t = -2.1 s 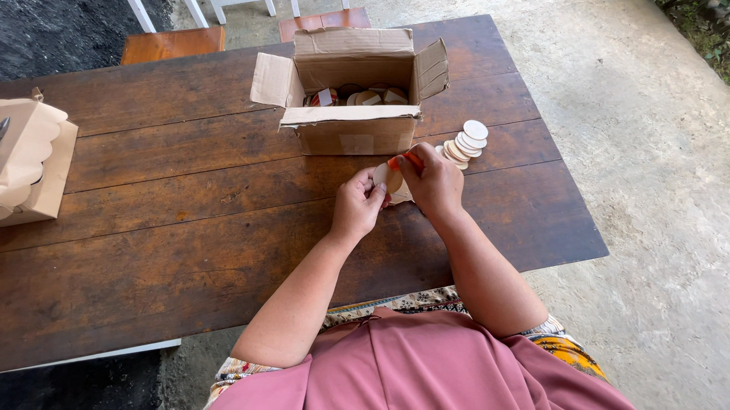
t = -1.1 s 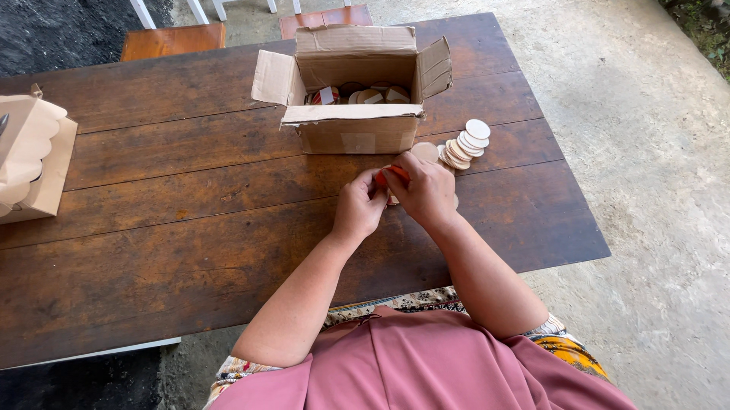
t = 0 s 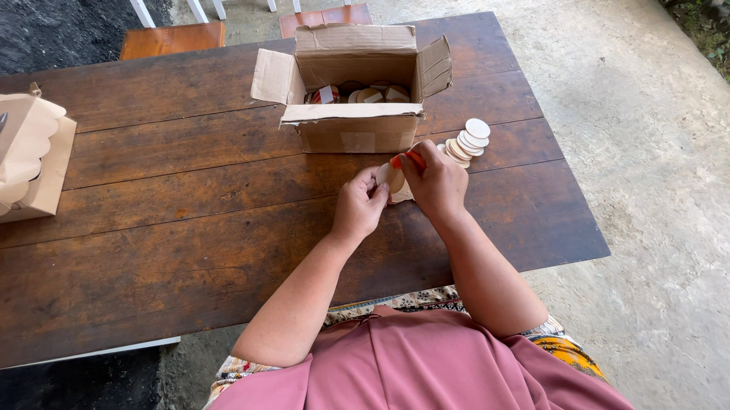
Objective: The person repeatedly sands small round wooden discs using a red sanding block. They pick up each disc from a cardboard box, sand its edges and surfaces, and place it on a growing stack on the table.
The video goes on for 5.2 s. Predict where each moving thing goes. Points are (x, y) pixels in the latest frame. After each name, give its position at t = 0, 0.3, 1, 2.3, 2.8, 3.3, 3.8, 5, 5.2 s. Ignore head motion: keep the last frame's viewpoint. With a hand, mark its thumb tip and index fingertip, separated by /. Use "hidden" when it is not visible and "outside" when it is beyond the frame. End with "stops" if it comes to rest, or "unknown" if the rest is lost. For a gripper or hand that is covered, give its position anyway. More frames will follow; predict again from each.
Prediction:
red sanding block: (405, 159) (393, 171) (393, 172) (389, 175) (405, 160) (404, 159) (401, 162) (389, 174) (404, 160)
pale wooden disc: (389, 178) (385, 174) (381, 170) (371, 163) (382, 171) (385, 174) stops
left hand: (385, 186)/(391, 174) (383, 185)/(390, 170) (379, 181)/(384, 168) (368, 174)/(370, 161) (377, 180)/(381, 167) (380, 183)/(385, 170) (384, 185)/(389, 170) stops
right hand: (403, 159)/(415, 156) (392, 170)/(401, 166) (390, 170)/(402, 168) (388, 176)/(398, 170) (402, 159)/(414, 158) (403, 159)/(415, 157) (396, 160)/(409, 156) (389, 173)/(398, 168) (401, 160)/(412, 158)

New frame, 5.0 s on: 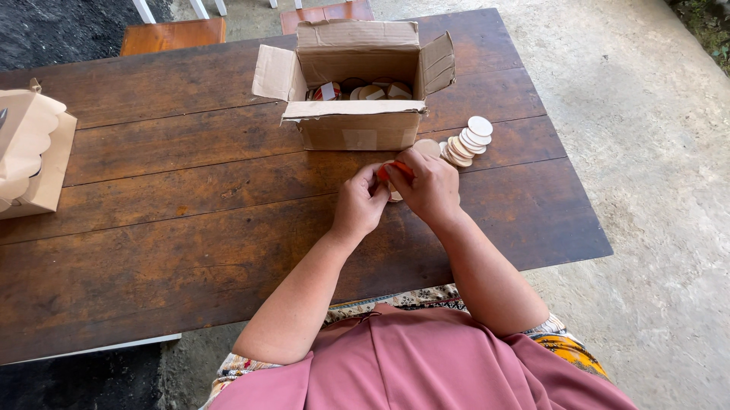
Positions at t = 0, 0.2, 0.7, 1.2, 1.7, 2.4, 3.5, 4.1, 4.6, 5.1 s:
red sanding block: (391, 171) (406, 157) (402, 159) (395, 168) (393, 171) (392, 172) (405, 158) stops
pale wooden disc: (387, 177) (390, 175) (386, 173) (383, 168) (378, 163) (375, 161) (387, 173) (390, 177) (392, 177) (387, 173)
left hand: (389, 183)/(396, 169) (387, 183)/(394, 169) (384, 182)/(389, 168) (381, 178)/(386, 166) (373, 174)/(377, 160) (371, 173)/(373, 158) (382, 182)/(389, 169) (388, 184)/(395, 171) (389, 184)/(396, 170) (381, 181)/(388, 167)
right hand: (391, 170)/(400, 165) (403, 157)/(415, 155) (397, 158)/(409, 155) (394, 165)/(405, 165) (390, 172)/(402, 167) (390, 171)/(401, 167) (401, 156)/(414, 156) stops

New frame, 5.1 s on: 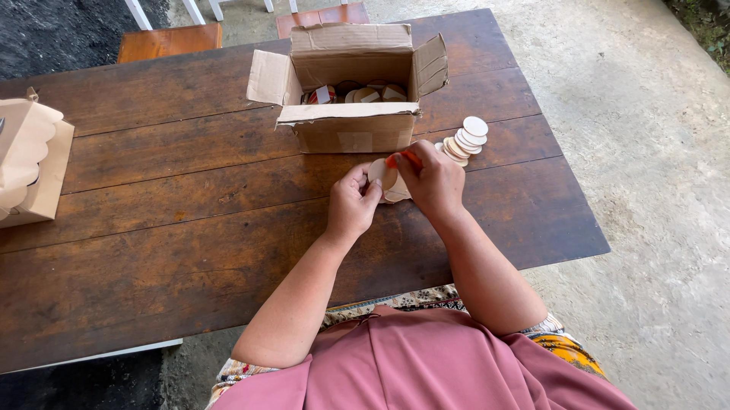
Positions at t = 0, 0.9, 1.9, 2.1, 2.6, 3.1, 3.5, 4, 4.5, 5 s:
red sanding block: (400, 159) (407, 155) (396, 164) (393, 167) (394, 168) (394, 170) (393, 170) (393, 168) (392, 167) (386, 172)
tan wooden disc with dark line: hidden hidden hidden hidden hidden hidden (325, 86) (319, 91) (343, 152) (370, 180)
left hand: (377, 182)/(383, 169) (376, 185)/(382, 172) (357, 82)/(359, 87) (333, 82)/(340, 83) (334, 110)/(329, 107) (315, 76)/(314, 73) (310, 76)/(316, 81) (308, 94)/(309, 96) (329, 151)/(331, 156) (362, 169)/(365, 173)
right hand: (397, 157)/(408, 156) (406, 153)/(418, 153) (393, 162)/(406, 160) (393, 166)/(403, 163) (393, 167)/(404, 164) (391, 168)/(403, 165) (390, 170)/(401, 165) (390, 169)/(400, 163) (391, 166)/(400, 162) (386, 173)/(393, 167)

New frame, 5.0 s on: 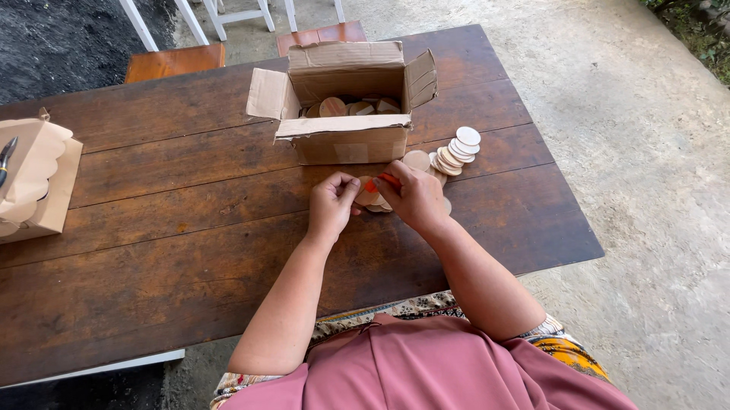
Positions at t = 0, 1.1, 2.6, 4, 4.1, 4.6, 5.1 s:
red sanding block: (380, 182) (391, 172) (380, 184) (385, 177) (393, 171) (388, 174) (380, 184)
tan wooden disc with dark line: (365, 190) (373, 192) (372, 183) (371, 182) (373, 182) (368, 178) (366, 176)
right hand: (379, 183)/(386, 178) (389, 171)/(398, 167) (378, 186)/(387, 180) (383, 176)/(392, 171) (387, 168)/(398, 167) (384, 173)/(396, 168) (380, 184)/(391, 179)

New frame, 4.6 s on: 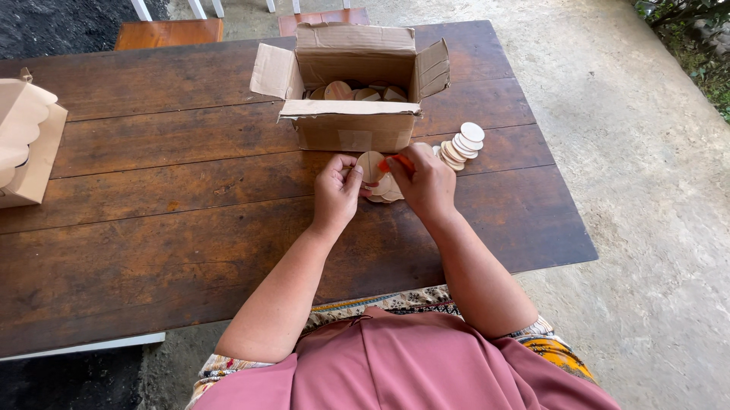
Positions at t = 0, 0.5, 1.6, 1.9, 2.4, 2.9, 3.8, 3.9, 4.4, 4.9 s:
red sanding block: (392, 164) (383, 173) (382, 175) (399, 160) (399, 160) (391, 165) (385, 169) (389, 167) (382, 174) (379, 176)
tan wooden disc with dark line: (371, 166) (369, 164) (374, 168) (382, 175) (382, 176) (383, 178) (379, 175) (379, 175) (375, 170) (374, 168)
left hand: (359, 168)/(363, 163) (357, 165)/(361, 161) (363, 170)/(369, 167) (367, 173)/(373, 172) (369, 174)/(376, 173) (374, 178)/(380, 176) (370, 174)/(377, 173) (372, 175)/(377, 173) (367, 171)/(371, 170) (365, 169)/(369, 169)
right hand: (389, 162)/(400, 158) (383, 173)/(394, 169) (381, 175)/(391, 172) (395, 158)/(406, 156) (395, 158)/(406, 156) (388, 161)/(400, 160) (384, 170)/(395, 168) (386, 165)/(397, 165) (382, 173)/(390, 173) (378, 174)/(390, 171)

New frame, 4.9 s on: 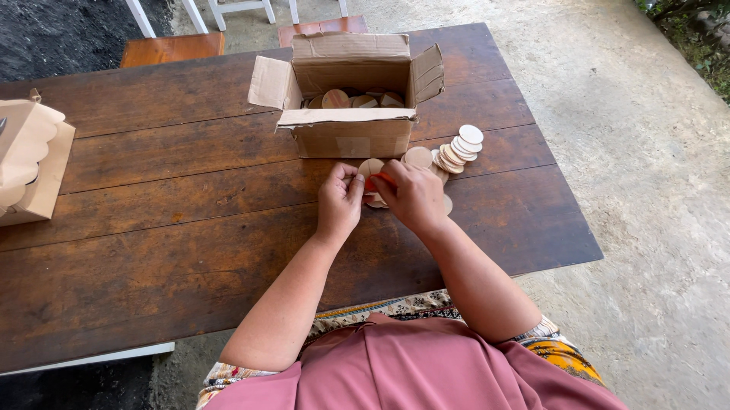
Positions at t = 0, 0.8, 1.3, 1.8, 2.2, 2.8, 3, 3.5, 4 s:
red sanding block: (378, 181) (379, 181) (378, 181) (391, 170) (399, 163) (394, 166) (386, 174) stops
tan wooden disc with dark line: (372, 173) (369, 170) (368, 170) (372, 174) (377, 177) (383, 184) (380, 186) (377, 178) (375, 175)
left hand: (363, 175)/(367, 175) (358, 173)/(362, 172) (353, 173)/(357, 170) (361, 176)/(365, 173) (363, 179)/(367, 176) (375, 183)/(380, 184) (376, 183)/(381, 183) (369, 179)/(375, 178) (365, 176)/(370, 175)
right hand: (376, 179)/(387, 176) (379, 179)/(390, 177) (377, 181)/(388, 177) (386, 168)/(398, 165) (394, 163)/(406, 161) (390, 165)/(400, 163) (384, 172)/(394, 168) stops

